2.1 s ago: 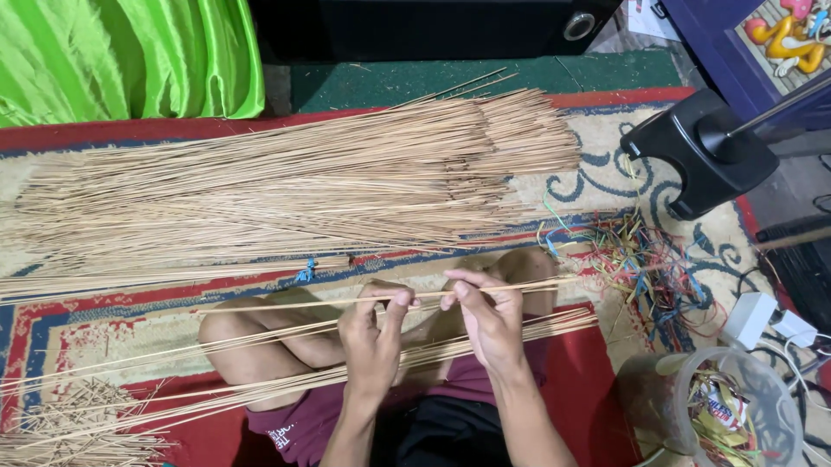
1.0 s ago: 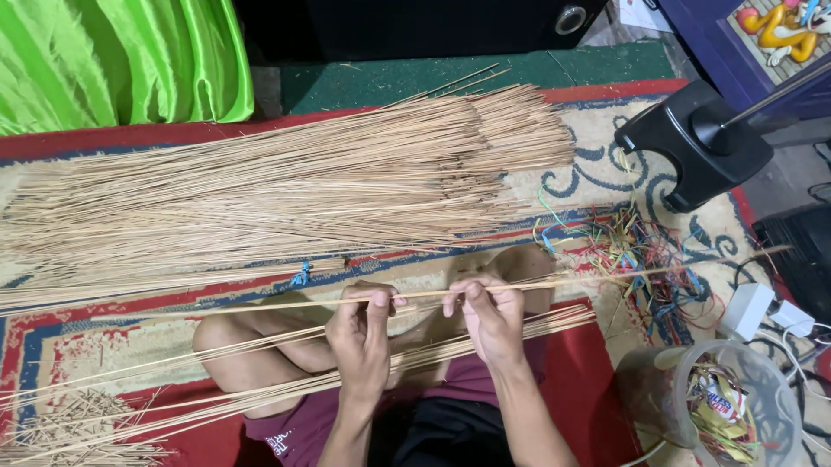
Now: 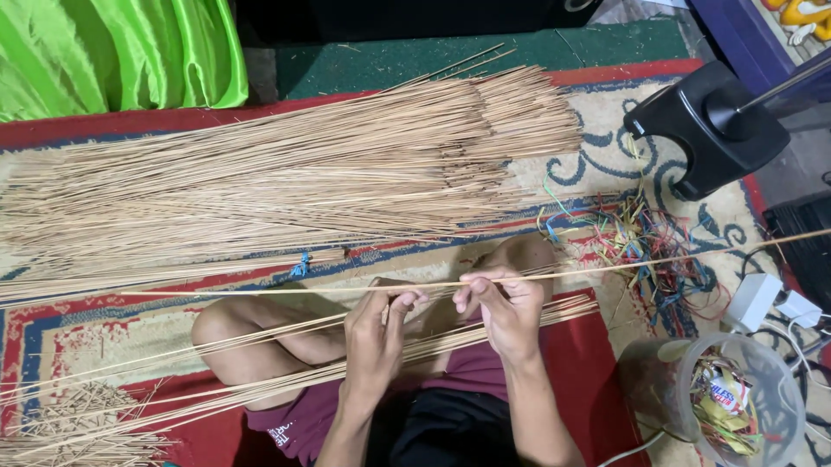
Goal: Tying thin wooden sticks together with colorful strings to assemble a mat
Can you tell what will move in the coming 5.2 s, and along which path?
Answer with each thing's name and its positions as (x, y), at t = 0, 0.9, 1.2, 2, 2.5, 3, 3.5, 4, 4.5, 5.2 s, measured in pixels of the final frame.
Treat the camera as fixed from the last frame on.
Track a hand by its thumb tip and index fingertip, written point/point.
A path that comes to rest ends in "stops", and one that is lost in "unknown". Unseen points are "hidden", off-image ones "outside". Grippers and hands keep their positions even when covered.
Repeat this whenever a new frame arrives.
long thin wooden stick: (441, 284) (436, 292) (441, 283) (418, 287) (386, 288) (357, 296) (338, 311) (332, 305) (320, 295) (316, 298)
left hand: (408, 294)/(417, 294) (411, 286)/(416, 293) (408, 286)/(418, 290) (417, 289)/(416, 289) (392, 284)/(395, 285) (392, 289)/(395, 292) (408, 299)/(416, 300) (407, 291)/(411, 288) (413, 284)/(406, 295) (421, 295)/(411, 289)
right hand: (476, 284)/(466, 279) (456, 287)/(448, 295) (463, 275)/(450, 269) (454, 275)/(453, 251) (465, 276)/(461, 250) (470, 272)/(462, 261) (455, 283)/(458, 250) (455, 276)/(459, 247) (453, 290)/(444, 287) (459, 284)/(448, 281)

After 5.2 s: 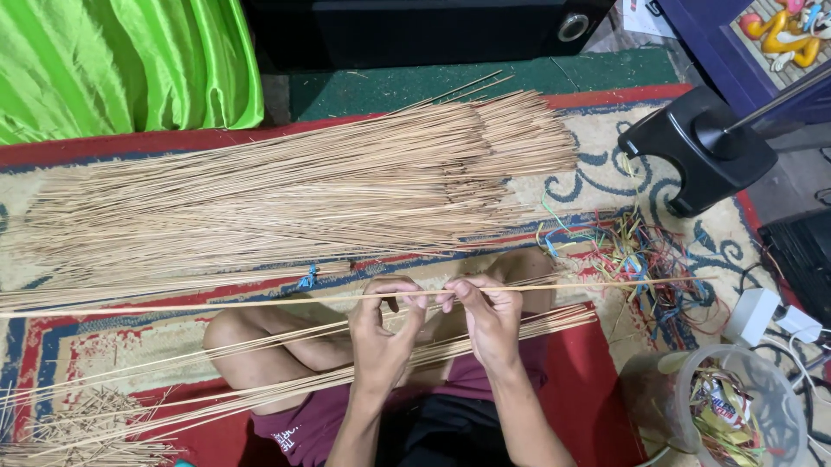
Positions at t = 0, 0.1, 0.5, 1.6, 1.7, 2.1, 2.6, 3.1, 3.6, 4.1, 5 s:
long thin wooden stick: (325, 298) (325, 299) (310, 309) (297, 305) (298, 308) (281, 312) (279, 310) (270, 312) (277, 309) (268, 306) (243, 314)
left hand: (422, 296)/(413, 290) (422, 301)/(413, 290) (411, 293)/(415, 292) (391, 290)/(400, 293) (386, 292)/(396, 291) (369, 295)/(374, 289) (383, 292)/(380, 283) (403, 292)/(381, 283) (396, 285)/(373, 288) (405, 289)/(395, 292) (395, 289)/(379, 281)
right hand: (458, 286)/(448, 285) (459, 288)/(449, 286) (448, 287)/(446, 259) (447, 292)/(440, 298) (442, 298)/(440, 307) (451, 294)/(450, 282) (481, 280)/(470, 277) (463, 283)/(464, 256) (464, 281)/(464, 269) (472, 286)/(466, 283) (474, 277)/(461, 277)

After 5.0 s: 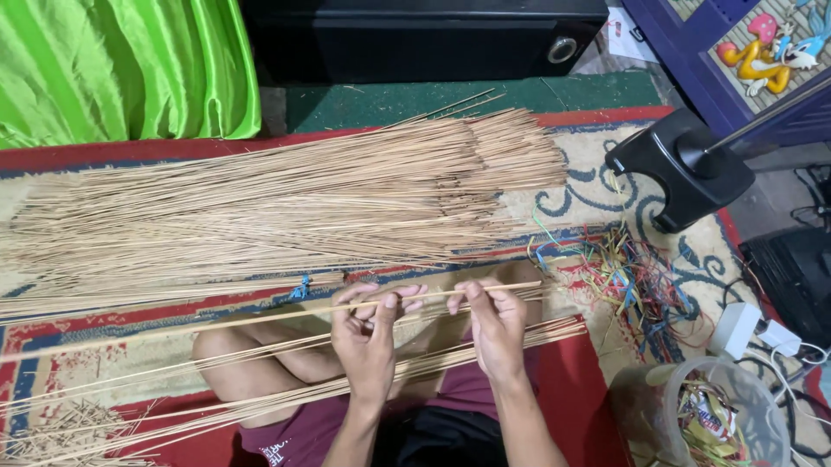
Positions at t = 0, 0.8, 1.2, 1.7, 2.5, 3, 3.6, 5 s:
long thin wooden stick: (240, 322) (240, 327) (237, 326) (246, 319) (241, 334) (239, 323) (240, 332) (237, 349)
left hand: (393, 298)/(377, 290) (386, 298)/(372, 294) (394, 302)/(382, 298) (381, 306)/(372, 300) (382, 307)/(371, 300) (378, 303)/(370, 295) (400, 313)/(396, 310) (382, 310)/(378, 306)
right hand: (470, 288)/(457, 287) (487, 287)/(467, 297) (492, 296)/(459, 314) (498, 305)/(472, 329) (484, 296)/(465, 306) (504, 299)/(471, 291) (495, 283)/(478, 322) (476, 285)/(464, 285)

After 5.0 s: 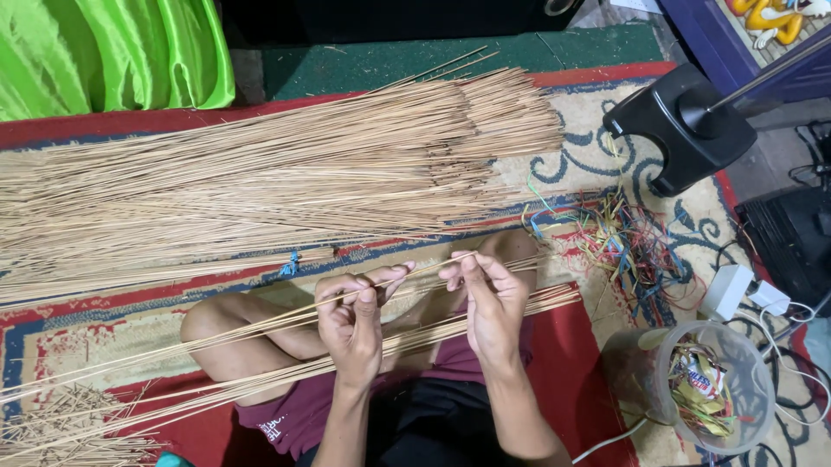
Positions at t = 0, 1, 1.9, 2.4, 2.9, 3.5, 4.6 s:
long thin wooden stick: (214, 339) (195, 311) (194, 326) (183, 298) (205, 274) (232, 302) hidden
left hand: (368, 291)/(363, 288) (383, 294)/(380, 288) (401, 285)/(384, 275) (391, 272)/(380, 264) (354, 254)/(355, 246) (392, 278)/(405, 281) (384, 309)/(378, 302)
right hand: (467, 261)/(455, 261) (487, 251)/(463, 282) (448, 279)/(437, 289) (449, 274)/(437, 280) (444, 260)/(442, 258) (454, 266)/(465, 271) (477, 273)/(477, 267)

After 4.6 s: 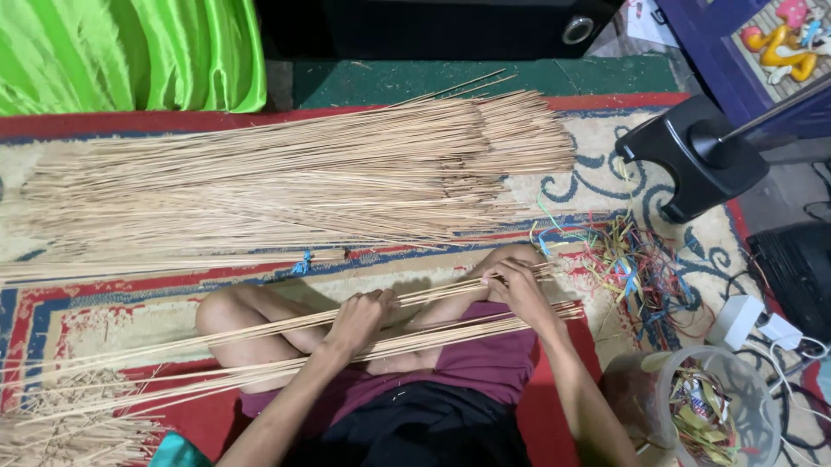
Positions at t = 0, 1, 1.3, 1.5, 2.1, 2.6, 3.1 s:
small bunch of thin wooden sticks: (283, 324) (284, 302) (287, 295) (287, 309) stops
left hand: (389, 313)/(385, 306) (416, 286)/(410, 286) (419, 288)/(417, 287) (387, 291)/(385, 295) (381, 299)/(384, 301) (385, 289)/(387, 290) (383, 291)/(387, 288)
right hand: (482, 284)/(482, 278) (529, 225)/(498, 226) (456, 280)/(451, 277) (472, 281)/(466, 277) stops

